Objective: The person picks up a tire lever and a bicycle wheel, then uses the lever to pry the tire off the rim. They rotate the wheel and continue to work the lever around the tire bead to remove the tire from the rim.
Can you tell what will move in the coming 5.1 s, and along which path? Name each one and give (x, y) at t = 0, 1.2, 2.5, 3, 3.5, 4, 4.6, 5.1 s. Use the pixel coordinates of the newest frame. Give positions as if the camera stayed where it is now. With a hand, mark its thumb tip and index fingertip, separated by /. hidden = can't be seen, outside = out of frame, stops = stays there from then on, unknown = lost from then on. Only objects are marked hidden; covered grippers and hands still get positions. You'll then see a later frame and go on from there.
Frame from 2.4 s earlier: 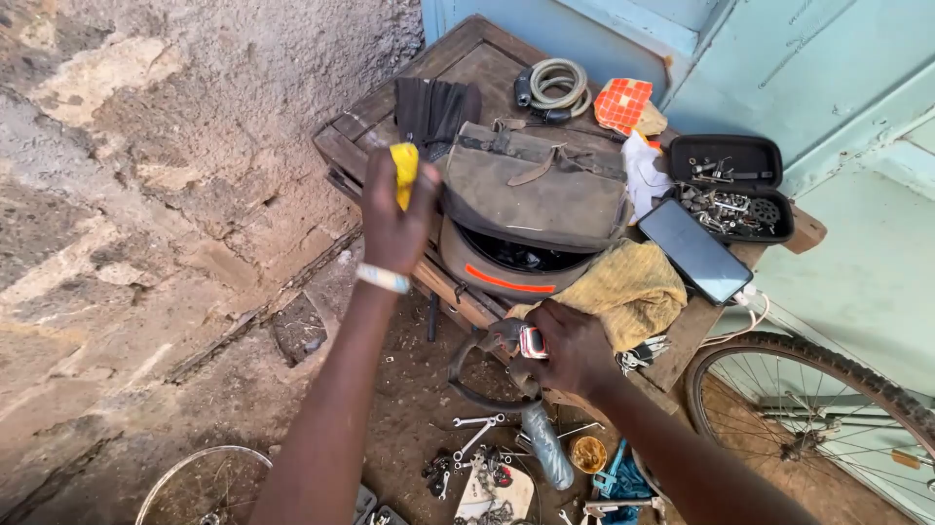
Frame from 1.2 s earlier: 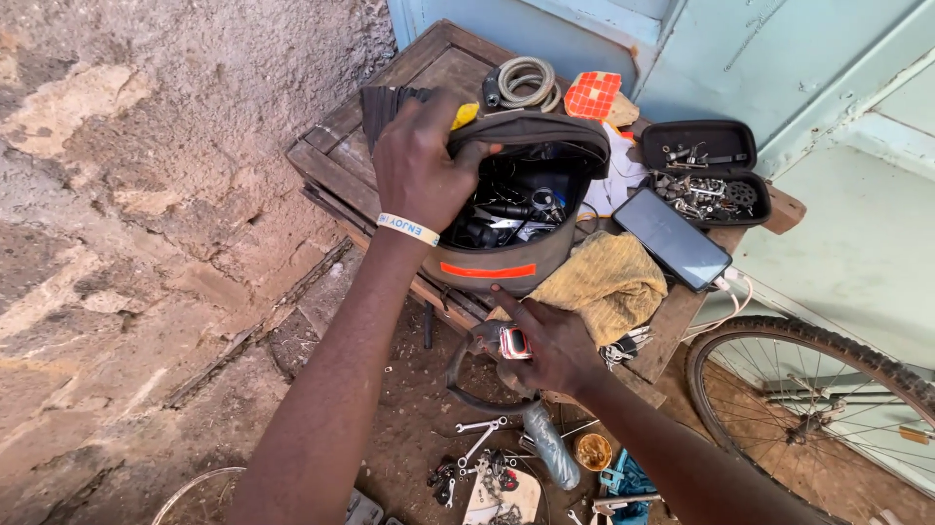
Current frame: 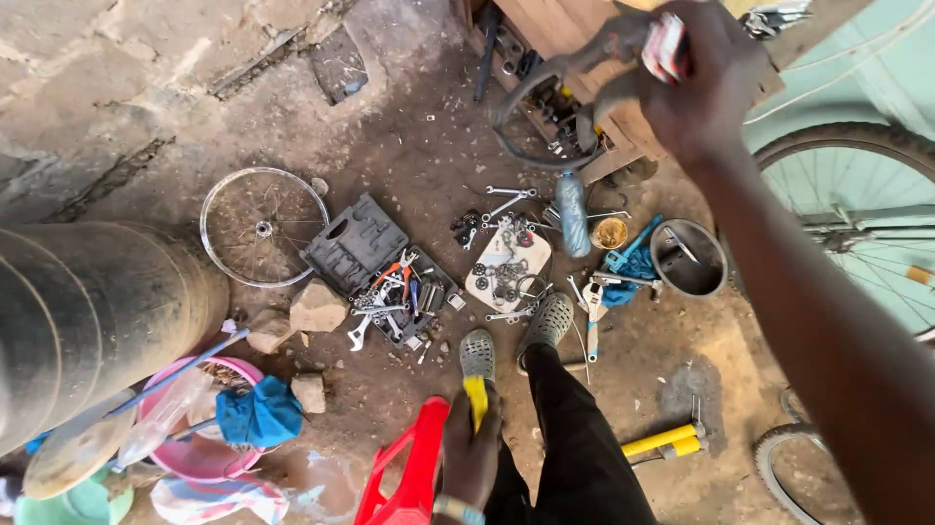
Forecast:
yellow glue tube: (476, 400) outside outside outside outside outside outside outside
strip of tire patches: (665, 48) outside outside outside outside outside outside outside
black rubber inner tube: (570, 90) outside outside outside outside outside outside outside
left hand: (497, 405)/(497, 404) outside outside outside outside outside outside outside
right hand: (658, 63)/(661, 41) outside outside outside outside outside outside outside

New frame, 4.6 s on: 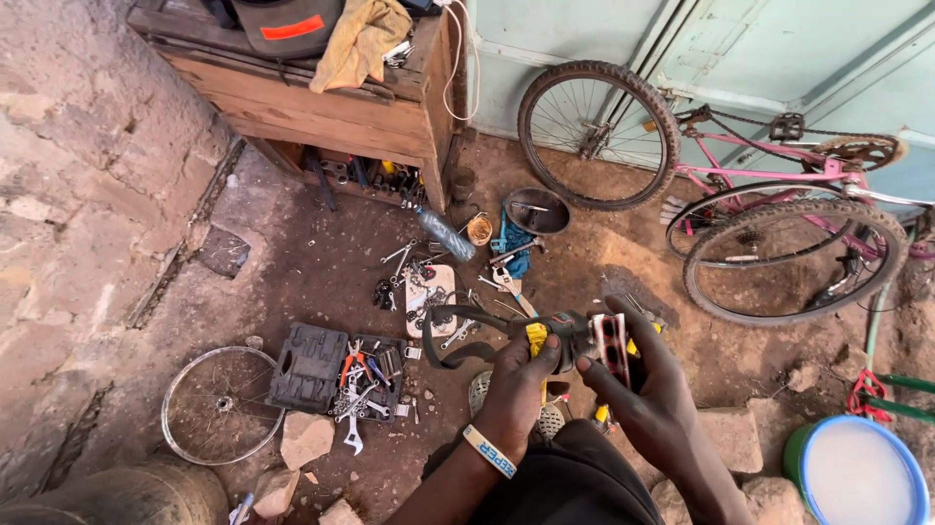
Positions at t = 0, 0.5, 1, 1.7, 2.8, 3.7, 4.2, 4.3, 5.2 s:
yellow glue tube: (538, 347) (524, 358) (529, 356) (598, 342) (636, 351) (596, 354) (693, 390) (722, 412) (693, 377)
strip of tire patches: (609, 347) (543, 322) (529, 313) (601, 311) (613, 336) (575, 345) (672, 379) (703, 400) (677, 388)
black rubber inner tube: (548, 335) (481, 350) (499, 339) (529, 320) (425, 368) (543, 316) (614, 373) (627, 393) (656, 387)
left hand: (556, 337)/(571, 320) (526, 325)/(541, 318) (516, 336)/(543, 305) (515, 322)/(548, 305) (419, 341)/(418, 342) (533, 328)/(537, 333) (622, 371)/(634, 379) (636, 394)/(643, 397) (669, 391)/(672, 399)
right hand: (583, 364)/(601, 302) (540, 349)/(552, 280) (522, 379)/(516, 320) (595, 357)/(605, 311) (628, 336)/(628, 327) (585, 341)/(581, 330) (678, 379)/(676, 386) (709, 397)/(711, 409) (684, 374)/(672, 374)

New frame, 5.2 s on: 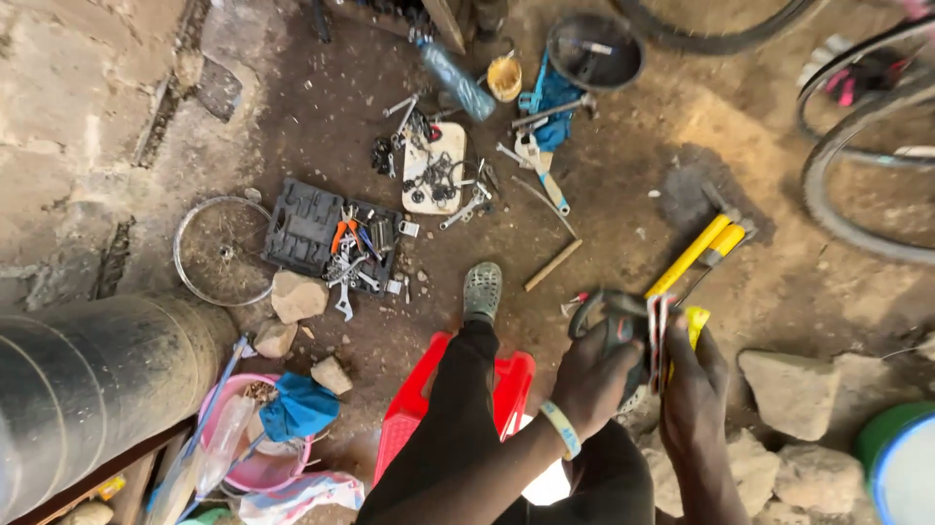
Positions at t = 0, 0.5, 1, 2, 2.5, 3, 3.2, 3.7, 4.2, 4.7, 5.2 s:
yellow glue tube: (692, 328) (652, 316) (646, 327) (674, 351) (673, 345) (669, 340) (640, 313) (595, 266) (539, 221) (456, 168) (440, 150)
strip of tire patches: (659, 338) (623, 290) (593, 326) (668, 353) (670, 347) (636, 344) (605, 319) (541, 265) (479, 215) (435, 172) (426, 156)
black rubber inner tube: (617, 332) (612, 288) (602, 309) (635, 332) (634, 324) (602, 324) (590, 320) (532, 287) (493, 263) (492, 231) (481, 220)
left hand: (635, 344)/(636, 357) (617, 298)/(622, 298) (599, 295)/(619, 296) (639, 315)/(654, 311) (637, 312)/(649, 306) (623, 307)/(624, 302) (617, 295)/(614, 292) (529, 244)/(526, 249) (478, 243)/(477, 240) (450, 229)/(452, 229) (450, 227)/(452, 215)
right hand: (679, 319)/(659, 316) (633, 294)/(642, 287) (616, 308)/(634, 304) (648, 328)/(652, 326) (657, 326)/(662, 317) (704, 339)/(660, 313) (646, 301)/(636, 292) (596, 252)/(588, 250) (527, 217)/(528, 206) (445, 167)/(457, 166) (441, 151)/(454, 153)

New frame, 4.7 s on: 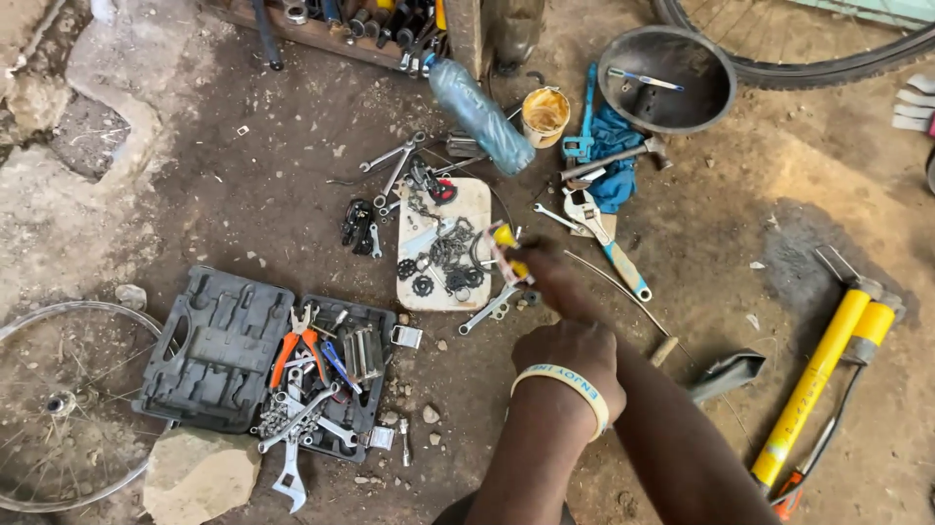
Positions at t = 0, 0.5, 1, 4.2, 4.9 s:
yellow glue tube: (510, 251) (459, 228) (476, 231) stops
strip of tire patches: (497, 257) (451, 236) stops
black rubber inner tube: (719, 379) (671, 358) (708, 389) outside outside
left hand: (599, 375)/(589, 370) (583, 367)/(570, 337) (831, 417)/(814, 366) unknown
right hand: (502, 248)/(514, 248) (467, 229)/(482, 231) (821, 360)/(776, 375) outside outside

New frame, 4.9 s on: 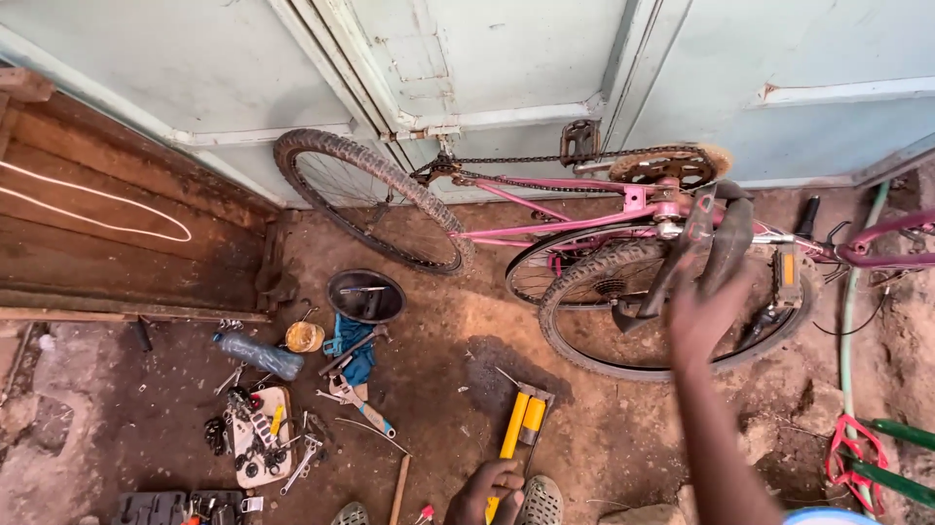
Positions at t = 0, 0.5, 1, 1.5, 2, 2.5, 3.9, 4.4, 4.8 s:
bicycle wheel with knobby tire: (374, 203) (374, 203) (370, 196) (351, 217) (388, 330) (424, 466) hidden (338, 517) (371, 503)
left hand: (518, 485)/(514, 464) (403, 241)/(402, 249) (367, 175)/(375, 181) (381, 262)/(369, 241) (362, 409)/(376, 369) outside unknown

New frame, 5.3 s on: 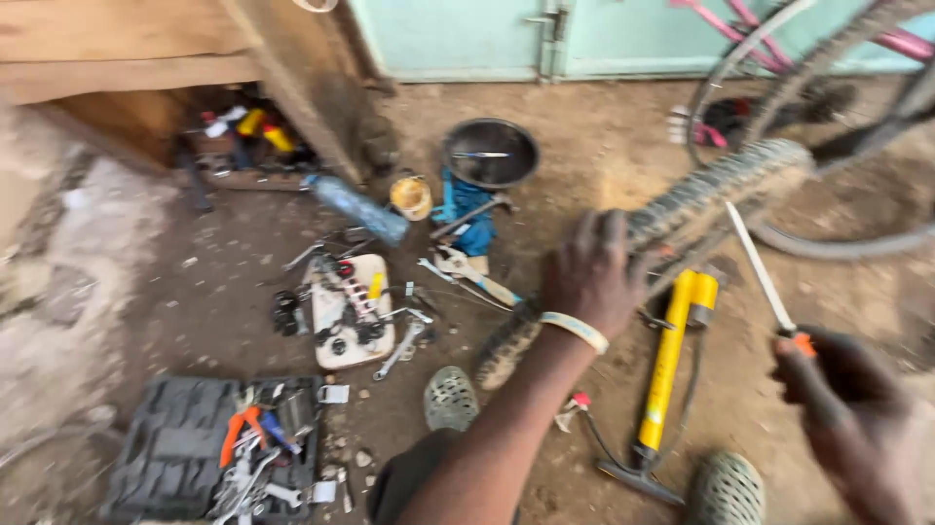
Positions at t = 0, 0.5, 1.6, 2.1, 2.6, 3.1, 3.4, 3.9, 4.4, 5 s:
bicycle wheel with knobby tire: (643, 262) (647, 257) (653, 264) (690, 274) (684, 276) (680, 279) (686, 279) (676, 286) (675, 273) (676, 286)
orange-handled screwdriver: (789, 330) (831, 301) (869, 310) (834, 323) (790, 324) (695, 305) (708, 307) (693, 311) (675, 307) (666, 322)
left hand: (661, 249)/(622, 230) (674, 243)/(621, 233) (619, 219)/(573, 204) (662, 226)/(614, 222) (685, 244)/(635, 222) (647, 237)/(616, 235) (661, 236)/(626, 238) (665, 250)/(628, 243) (694, 249)/(638, 240) (699, 267)/(649, 237)
right hand: (784, 343)/(790, 330) (821, 323)/(832, 291) (908, 341)/(913, 318) (892, 355)/(894, 324) (843, 357)/(829, 325) (727, 365)/(724, 310) (762, 380)/(738, 310) (722, 369)/(728, 317) (687, 358)/(701, 308) (664, 352)/(662, 314)

